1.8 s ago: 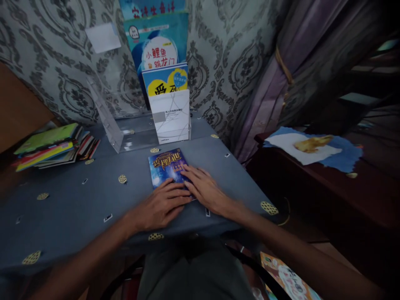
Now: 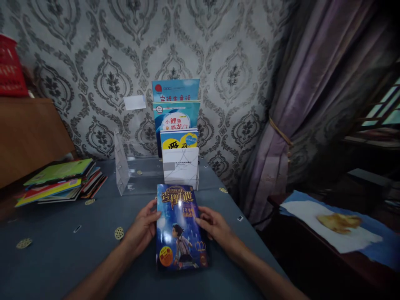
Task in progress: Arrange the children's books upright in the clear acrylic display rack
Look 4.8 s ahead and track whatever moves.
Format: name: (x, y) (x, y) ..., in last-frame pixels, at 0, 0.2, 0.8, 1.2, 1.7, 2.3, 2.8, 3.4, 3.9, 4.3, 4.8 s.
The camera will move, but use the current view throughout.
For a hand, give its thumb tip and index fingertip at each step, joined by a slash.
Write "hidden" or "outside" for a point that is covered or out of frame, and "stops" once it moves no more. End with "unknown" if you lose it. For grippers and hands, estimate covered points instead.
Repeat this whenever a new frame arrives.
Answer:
dark blue book with gold title: (179, 225) (179, 211) (177, 189) (181, 167) (181, 160) (180, 166) stops
left hand: (166, 210)/(164, 199) (165, 202)/(164, 191) (164, 196)/(169, 180) (164, 174)/(166, 164) (164, 168)/(167, 160) (164, 170)/(167, 164) (167, 175)/(165, 171) stops
right hand: (193, 217)/(191, 207) (193, 206)/(191, 198) (193, 194)/(192, 187) (196, 173)/(195, 164) (194, 164)/(192, 156) (194, 172)/(193, 167) (194, 169)/(194, 161) (195, 169)/(195, 165) (196, 169)/(194, 165) (193, 170)/(194, 167) (193, 171)/(193, 167)

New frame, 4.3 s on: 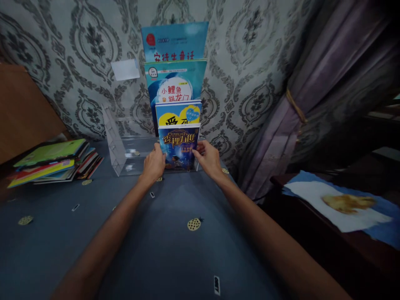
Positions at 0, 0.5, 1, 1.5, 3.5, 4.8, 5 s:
light green book with a girl on the cover: (53, 152) (53, 152) (53, 152) (53, 152) (53, 152) (46, 157) (53, 162)
right hand: (193, 151)/(195, 147) (193, 152)/(194, 147) (192, 151)/(195, 146) (192, 153)/(196, 145) (184, 174)/(192, 182) (174, 182)/(184, 192) (174, 182)/(185, 192)

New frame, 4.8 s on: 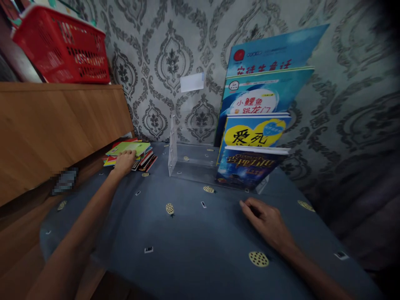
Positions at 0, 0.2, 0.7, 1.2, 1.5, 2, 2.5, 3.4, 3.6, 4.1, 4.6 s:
light green book with a girl on the cover: (129, 149) (132, 154) (134, 159) (146, 188) (153, 193) (163, 203) (231, 245) (234, 249) (235, 249) (232, 247) (234, 255)
left hand: (135, 157)/(135, 156) (134, 163)/(136, 159) (128, 172)/(136, 158) (135, 202)/(148, 189) (150, 199)/(150, 185) (152, 195)/(149, 188) (191, 223)/(193, 217) (195, 222)/(199, 215) (201, 222)/(205, 215) (205, 220)/(209, 215) (211, 233)/(211, 226)
right hand: (239, 201)/(249, 217) (238, 201)/(249, 217) (238, 201)/(246, 216) (239, 202)/(247, 216) (239, 203)/(247, 216) (240, 203)/(249, 217) (240, 204)/(244, 216) (261, 245)/(249, 221) (262, 245)/(250, 222) (261, 246)/(251, 224) (269, 264)/(258, 236)

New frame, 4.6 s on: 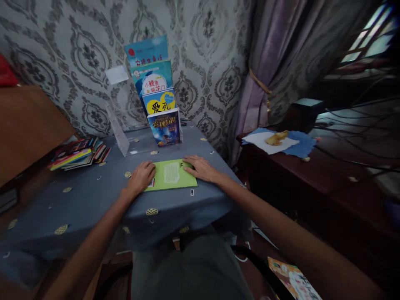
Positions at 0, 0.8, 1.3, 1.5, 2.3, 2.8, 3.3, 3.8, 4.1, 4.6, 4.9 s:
light green book with a girl on the cover: (169, 174) (169, 174) (169, 174) (169, 174) (169, 174) (169, 174) (169, 174) (169, 162) (166, 151) (166, 153) (173, 161)
left hand: (156, 170)/(157, 169) (152, 198)/(156, 189) (149, 197)/(153, 192) (149, 196)/(154, 188) (158, 187)/(159, 187) (162, 186)/(162, 186) (171, 191)/(172, 174) (161, 169)/(166, 168) (150, 158)/(153, 160) (152, 148)/(154, 157) (161, 158)/(157, 169)
right hand: (184, 168)/(181, 161) (165, 184)/(158, 182) (139, 188)/(136, 183) (142, 180)/(140, 174) (180, 176)/(175, 165) (185, 174)/(181, 158) (188, 158)/(183, 156) (188, 150)/(183, 157) (188, 142)/(182, 149) (177, 151)/(176, 156) (180, 155)/(180, 155)

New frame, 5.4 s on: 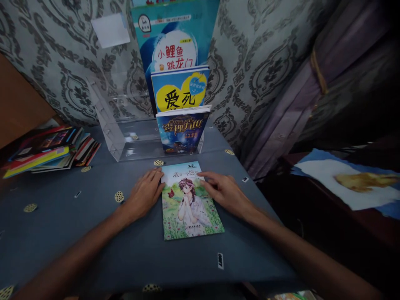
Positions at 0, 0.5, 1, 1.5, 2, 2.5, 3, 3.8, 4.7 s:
left hand: (164, 183)/(165, 178) (161, 184)/(166, 178) (164, 184)/(165, 177) (173, 182)/(177, 175) (193, 176)/(202, 171) (192, 182)/(207, 180) (196, 194)/(213, 196) (204, 232)/(224, 239) (178, 202)/(190, 191)
right hand: (199, 182)/(193, 175) (157, 189)/(153, 170) (186, 176)/(182, 162) (203, 155)/(193, 156) (202, 156)/(194, 157) (202, 157)/(195, 158) (203, 157)/(195, 159) (202, 159)/(194, 161) (188, 284)/(173, 239)

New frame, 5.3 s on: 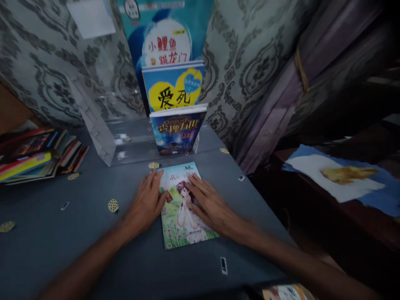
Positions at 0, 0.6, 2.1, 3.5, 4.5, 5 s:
light green book with a girl on the cover: (186, 203) (190, 202) (186, 181) (185, 145) (178, 133) (178, 133)
left hand: (166, 191)/(166, 170) (160, 177)/(155, 167) (169, 192)/(167, 186) (162, 147)/(160, 135) (160, 141)/(157, 141) (159, 141)/(156, 140)
right hand: (189, 202)/(182, 184) (189, 186)/(185, 170) (206, 186)/(202, 179) (204, 143)/(196, 132) (199, 138)/(197, 127) (200, 136)/(193, 136)

